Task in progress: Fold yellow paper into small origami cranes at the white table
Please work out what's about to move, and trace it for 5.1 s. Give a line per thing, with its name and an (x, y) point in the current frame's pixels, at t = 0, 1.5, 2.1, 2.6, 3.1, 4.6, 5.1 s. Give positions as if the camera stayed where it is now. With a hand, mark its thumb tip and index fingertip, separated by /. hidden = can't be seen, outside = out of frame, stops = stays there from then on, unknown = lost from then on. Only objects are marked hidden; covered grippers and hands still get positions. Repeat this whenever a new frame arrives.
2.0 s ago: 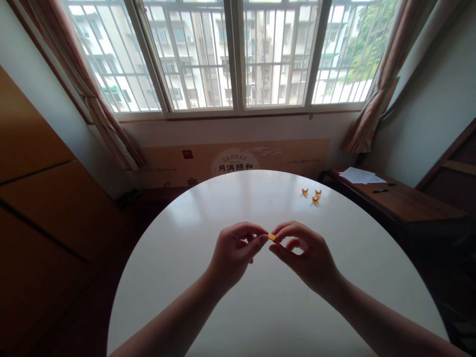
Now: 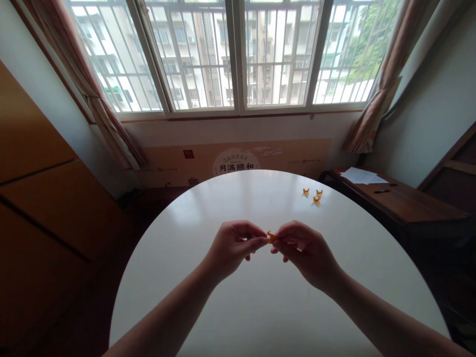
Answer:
yellow origami crane: (271, 237) (272, 254) (284, 239) (272, 245) (268, 248) (276, 250) (276, 254)
left hand: (270, 241)/(266, 242) (259, 256)/(261, 258) (267, 237)/(262, 244) (272, 249)/(267, 252) (265, 254)/(266, 258) (277, 249)/(271, 251) (274, 252)/(271, 253)
right hand: (274, 243)/(278, 242) (276, 263)/(274, 266) (284, 244)/(284, 248) (269, 261)/(271, 254) (268, 258)/(268, 260) (275, 249)/(280, 256) (275, 252)/(278, 259)

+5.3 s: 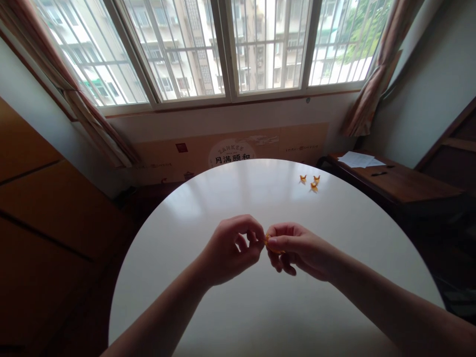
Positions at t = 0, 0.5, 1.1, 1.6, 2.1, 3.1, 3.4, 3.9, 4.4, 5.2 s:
yellow origami crane: (269, 242) (268, 237) (274, 240) (282, 233) (273, 223) (268, 222) (266, 223) (260, 230) (264, 235) (265, 239)
left hand: (258, 248)/(261, 247) (259, 247)/(262, 253) (264, 248)/(270, 248) (267, 246)/(272, 245) (266, 226)/(267, 235) (265, 224)/(263, 228) (263, 224)/(260, 228) (255, 220)/(253, 226) (259, 226)/(255, 230) (264, 234)/(261, 235)
right hand: (266, 243)/(270, 250) (264, 247)/(264, 248) (271, 243)/(270, 244) (272, 237)/(275, 241) (270, 230)/(269, 227) (271, 222)/(272, 232) (268, 226)/(268, 234) (274, 217)/(266, 217) (264, 226)/(263, 249) (264, 232)/(268, 246)

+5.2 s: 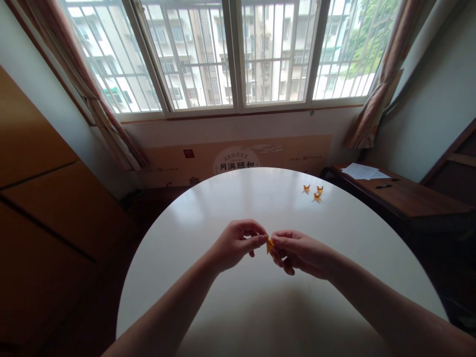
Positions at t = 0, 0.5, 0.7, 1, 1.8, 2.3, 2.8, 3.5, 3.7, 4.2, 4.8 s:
yellow origami crane: (270, 244) (274, 247) (272, 254) (265, 240) (268, 241) (270, 237) (274, 240) (270, 225) (272, 227) stops
left hand: (270, 239)/(266, 240) (267, 237)/(268, 234) (273, 250)/(272, 250) (266, 237)/(263, 240) (268, 237)/(267, 241) (268, 235)/(269, 239) (270, 234)/(271, 240) (276, 231)/(274, 238) (274, 231)/(272, 241) (270, 233)/(267, 243) (269, 231)/(265, 241)
right hand: (269, 237)/(273, 251) (269, 237)/(272, 248) (266, 244)/(267, 254) (272, 233)/(270, 235) (273, 238)/(272, 241) (275, 236)/(274, 236) (279, 239)/(278, 242) (281, 228)/(278, 228) (278, 219)/(273, 234) (274, 228)/(276, 236) (276, 225)/(280, 235)

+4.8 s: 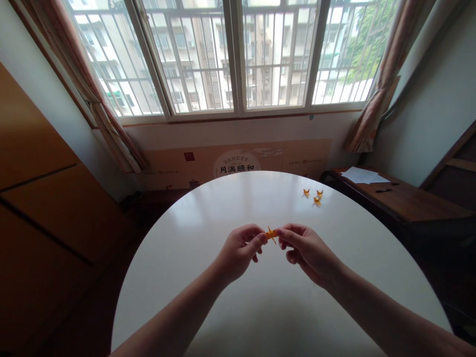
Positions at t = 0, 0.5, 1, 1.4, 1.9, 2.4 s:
yellow origami crane: (271, 234) (266, 229) (265, 232) (269, 229) (296, 226) (333, 197)
left hand: (269, 236)/(265, 246) (264, 232)/(263, 241) (266, 235)/(267, 246) (241, 224)/(243, 229) (241, 226)/(243, 222) (242, 225)/(242, 220)
right hand: (275, 230)/(279, 240) (277, 224)/(275, 223) (270, 234)/(270, 236) (275, 228)/(274, 230) (302, 223)/(301, 222) (338, 192)/(339, 194)

